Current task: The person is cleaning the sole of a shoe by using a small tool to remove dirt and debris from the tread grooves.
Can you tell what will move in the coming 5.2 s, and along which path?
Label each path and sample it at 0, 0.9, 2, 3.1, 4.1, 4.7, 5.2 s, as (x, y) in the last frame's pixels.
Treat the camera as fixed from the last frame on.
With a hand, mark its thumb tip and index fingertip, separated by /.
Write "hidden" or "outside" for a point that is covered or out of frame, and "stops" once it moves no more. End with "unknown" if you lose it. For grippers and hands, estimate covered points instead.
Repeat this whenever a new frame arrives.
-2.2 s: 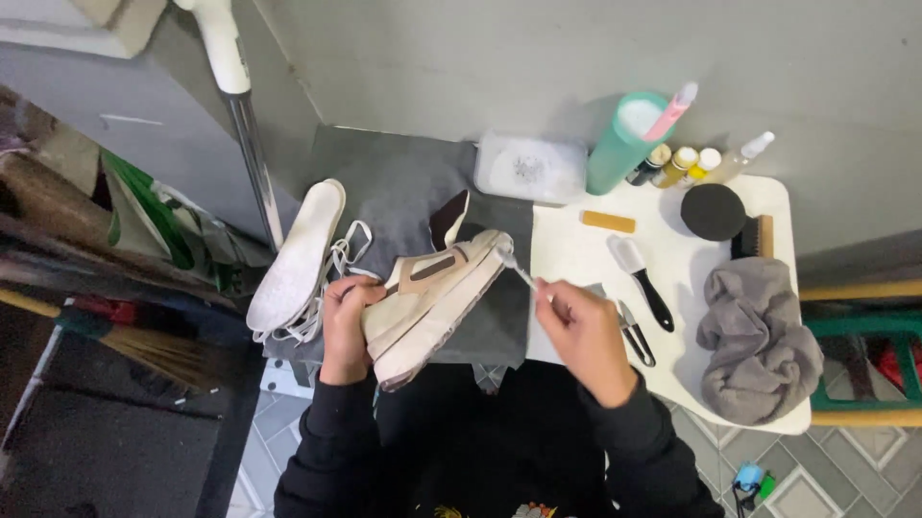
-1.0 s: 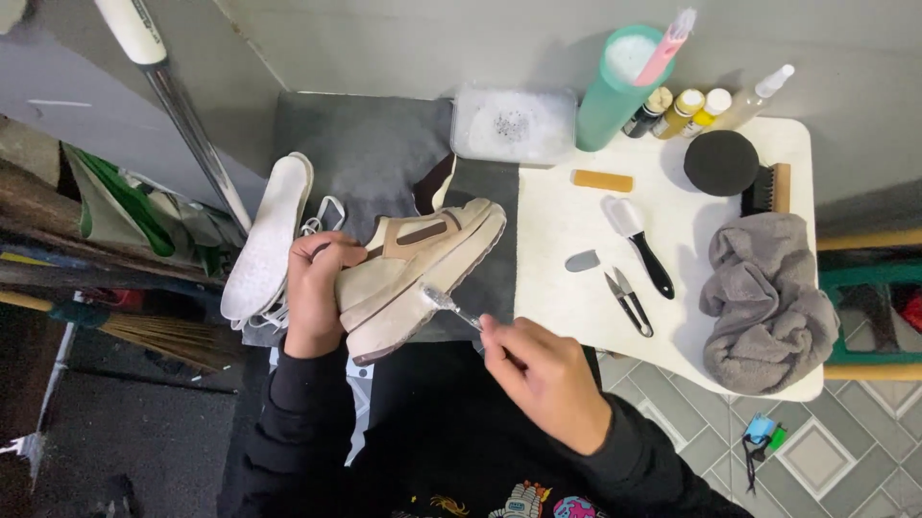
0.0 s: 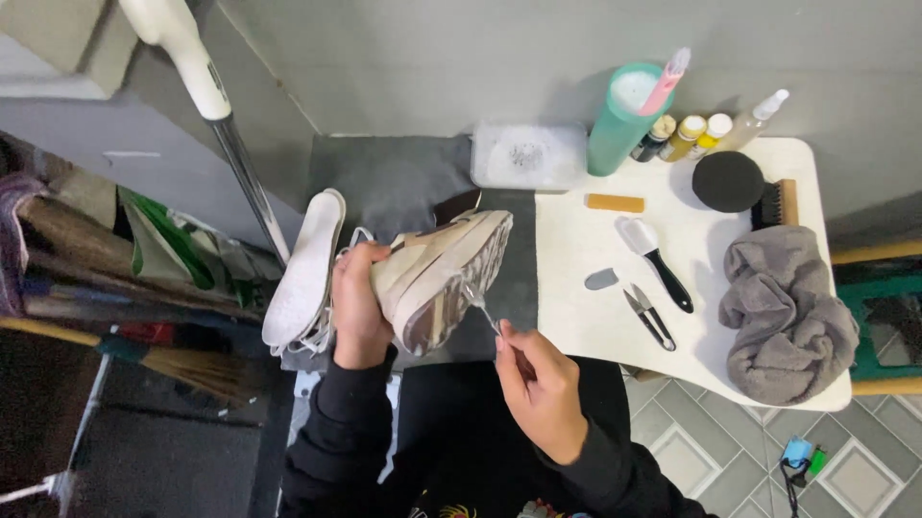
beige sneaker with brown tread: (441, 278) (433, 305) (431, 300) (424, 286) (423, 292) (422, 281) (428, 287)
small clear toothbrush: (493, 324) (472, 338) (464, 332) (478, 343) (465, 307) (479, 328) (476, 301)
left hand: (384, 249)/(378, 266) (375, 296)/(366, 326) (370, 295)/(370, 313) (354, 274)/(362, 280) (361, 284)/(373, 278) (355, 276)/(358, 283) (361, 282)/(369, 285)
right hand: (501, 346)/(502, 338) (477, 358)/(480, 358) (467, 351)/(469, 352) (484, 360)/(483, 363) (468, 325)/(465, 316) (484, 347)/(485, 352) (475, 321)/(474, 316)

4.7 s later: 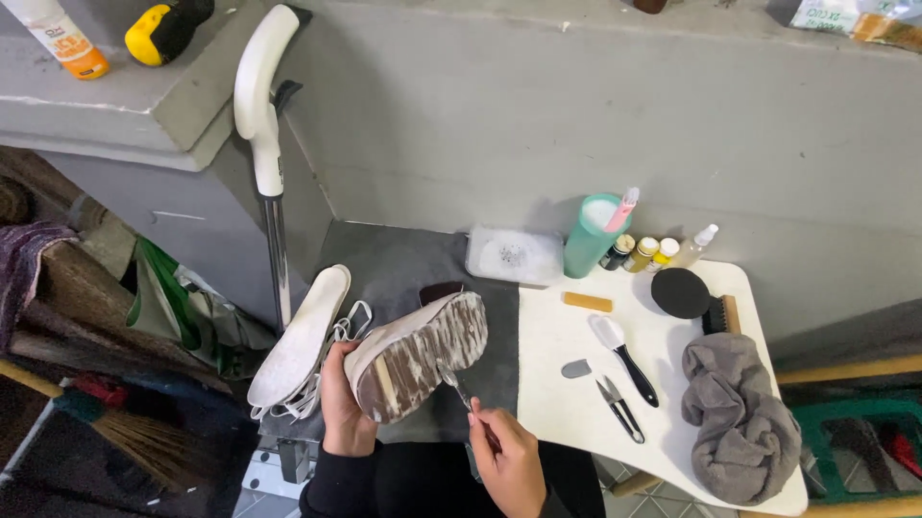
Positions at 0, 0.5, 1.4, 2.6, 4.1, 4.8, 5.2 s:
beige sneaker with brown tread: (418, 353) (423, 358) (419, 355) (415, 362) (436, 352) (422, 369) (419, 374)
small clear toothbrush: (467, 401) (467, 374) (466, 361) (456, 340) (489, 367) (482, 417) (485, 415)
left hand: (356, 343)/(359, 349) (362, 347)/(369, 351) (358, 346)/(361, 355) (354, 362)/(359, 370) (384, 324)/(396, 327) (355, 347)/(361, 355) (351, 356)/(361, 361)
right hand: (471, 421)/(471, 426) (465, 392)/(464, 388) (463, 380)/(462, 375) (455, 361)/(454, 353) (486, 387)/(480, 380) (488, 440)/(484, 434) (490, 436)/(487, 443)

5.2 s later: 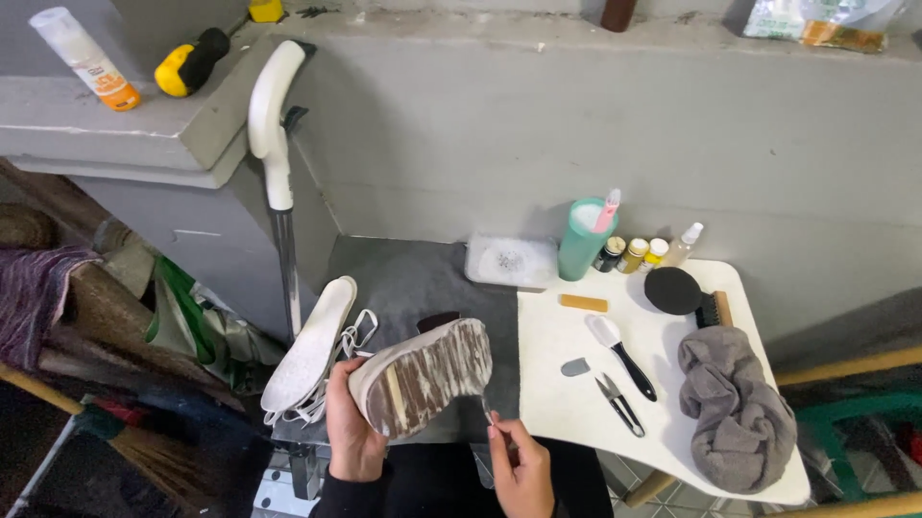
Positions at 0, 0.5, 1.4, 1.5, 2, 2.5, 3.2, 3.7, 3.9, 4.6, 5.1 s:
beige sneaker with brown tread: (422, 374) (417, 392) (410, 393) (410, 393) (407, 381) stops
small clear toothbrush: (487, 413) (481, 391) (464, 373) (464, 371) (472, 390) (468, 364) (465, 368) (441, 386) (415, 414) (420, 399) (482, 364)
left hand: (357, 358)/(366, 362) (358, 387)/(365, 388) (350, 396)/(357, 405) (349, 396)/(348, 415) (348, 383)/(353, 388) (358, 380)/(367, 380) (354, 383)/(367, 382) (357, 381)/(366, 380) (354, 378)/(362, 380) (348, 376)/(353, 383) (353, 378)/(361, 381)
right hand: (492, 433)/(489, 440) (483, 408)/(479, 411) (466, 388)/(464, 384) (467, 385)/(464, 378) (477, 404)/(474, 405) (470, 373)/(468, 376) (464, 380)/(462, 378) (442, 408)/(439, 409) (418, 434)/(419, 437) (425, 413)/(425, 417) (482, 377)/(482, 380)

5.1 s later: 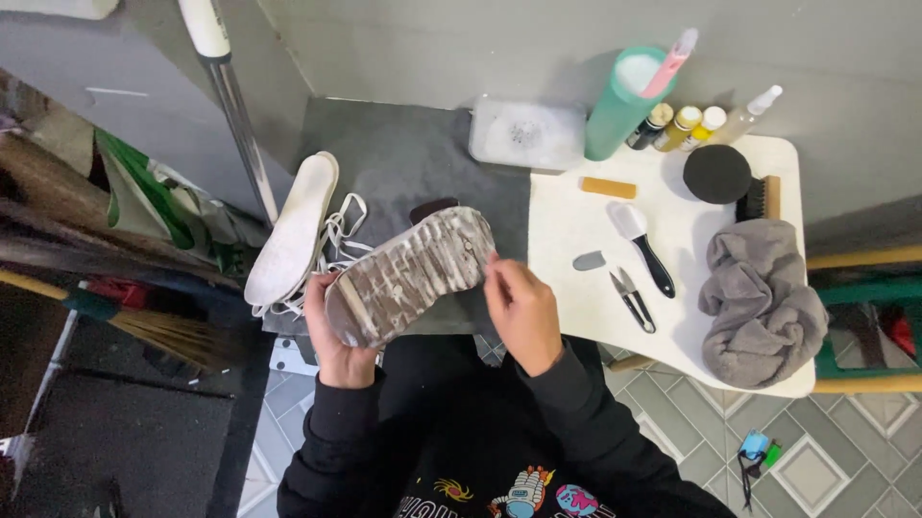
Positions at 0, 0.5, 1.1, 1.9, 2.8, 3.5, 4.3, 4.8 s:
small clear toothbrush: (488, 258) (413, 315) (468, 265) (496, 254) (455, 295) (452, 311) (469, 287) (479, 280)
left hand: (342, 272)/(351, 275) (338, 277)/(343, 288) (337, 275)/(343, 289) (343, 273)/(357, 280) (336, 275)/(345, 289) stops
right hand: (489, 271)/(489, 274) (416, 331)/(429, 345) (466, 283)/(464, 281) (497, 268)/(497, 269) (456, 321)/(453, 310) (460, 331)/(458, 326) (472, 308)/(468, 305) (478, 298)/(477, 297)

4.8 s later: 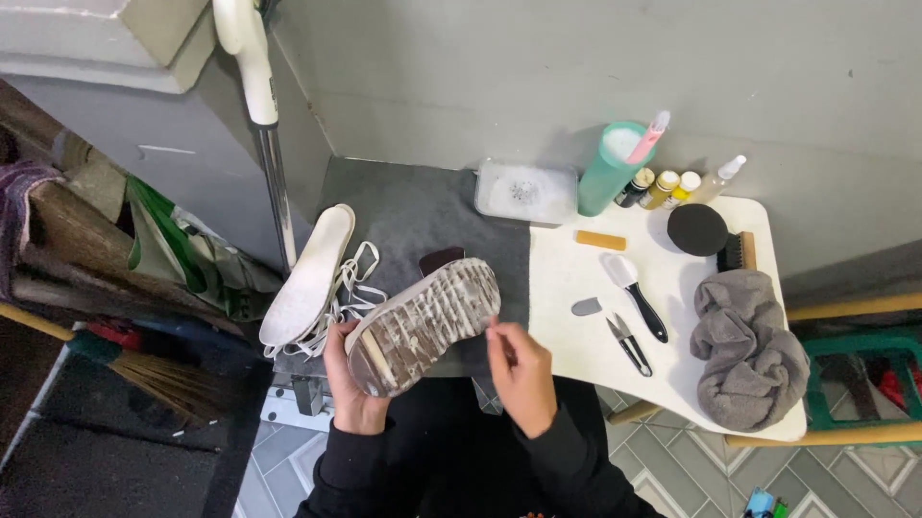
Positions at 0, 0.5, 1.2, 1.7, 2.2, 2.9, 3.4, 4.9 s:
beige sneaker with brown tread: (422, 324) (421, 324) (425, 325) (441, 332) (437, 334) (424, 326) (425, 329) (449, 295)
small clear toothbrush: (488, 322) (439, 359) (515, 329) (484, 367) (477, 384) (447, 384) (444, 390) (500, 333)
left hand: (356, 320)/(361, 333) (355, 319)/(361, 329) (360, 317)/(373, 321) (379, 320)/(403, 312) (376, 326)/(394, 321) (359, 319)/(365, 323) (360, 321)/(368, 324) (407, 239)/(413, 251)
right hand: (488, 339)/(487, 338) (444, 375)/(439, 364) (520, 345)/(513, 343) (489, 391)/(485, 392) (486, 404)/(479, 400) (455, 398)/(459, 402) (452, 403)/(457, 405) (507, 341)/(511, 353)

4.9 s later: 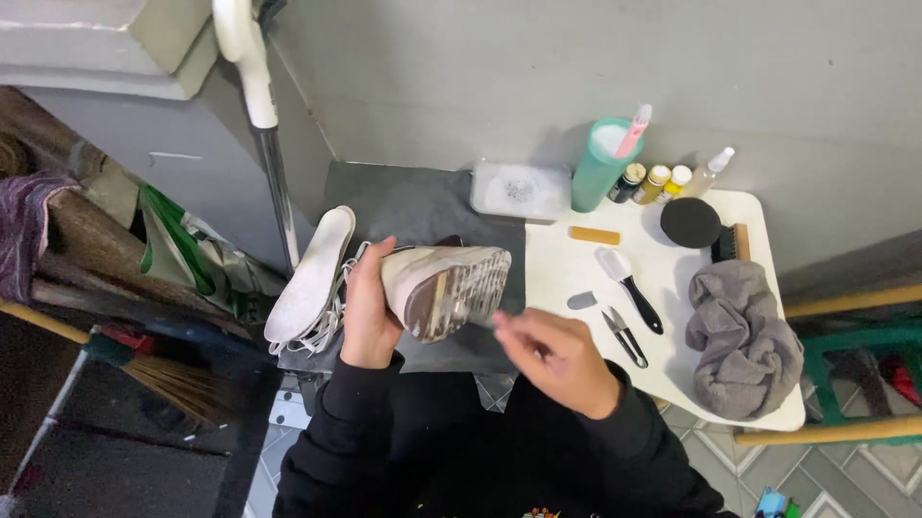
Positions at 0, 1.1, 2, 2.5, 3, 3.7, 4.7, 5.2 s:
beige sneaker with brown tread: (442, 288) (429, 306) (433, 336) (437, 337) (424, 328) (430, 327) (426, 336) (422, 312)
small clear toothbrush: (491, 322) (477, 311) (513, 310) (474, 347) (490, 320) (507, 288) (464, 365) (503, 323)
left hand: (400, 234)/(407, 246) (376, 264)/(383, 278) (378, 313)/(375, 323) (381, 316)/(376, 321) (370, 305)/(377, 312) (373, 305)/(390, 300) (365, 332)/(385, 324) (359, 319)/(372, 316)
right hand: (497, 329)/(501, 341) (486, 329)/(483, 331) (526, 326)/(523, 335) (480, 371)/(474, 379) (493, 338)/(490, 345) (512, 297)/(510, 303) (470, 381)/(471, 385) (510, 337)/(504, 341)

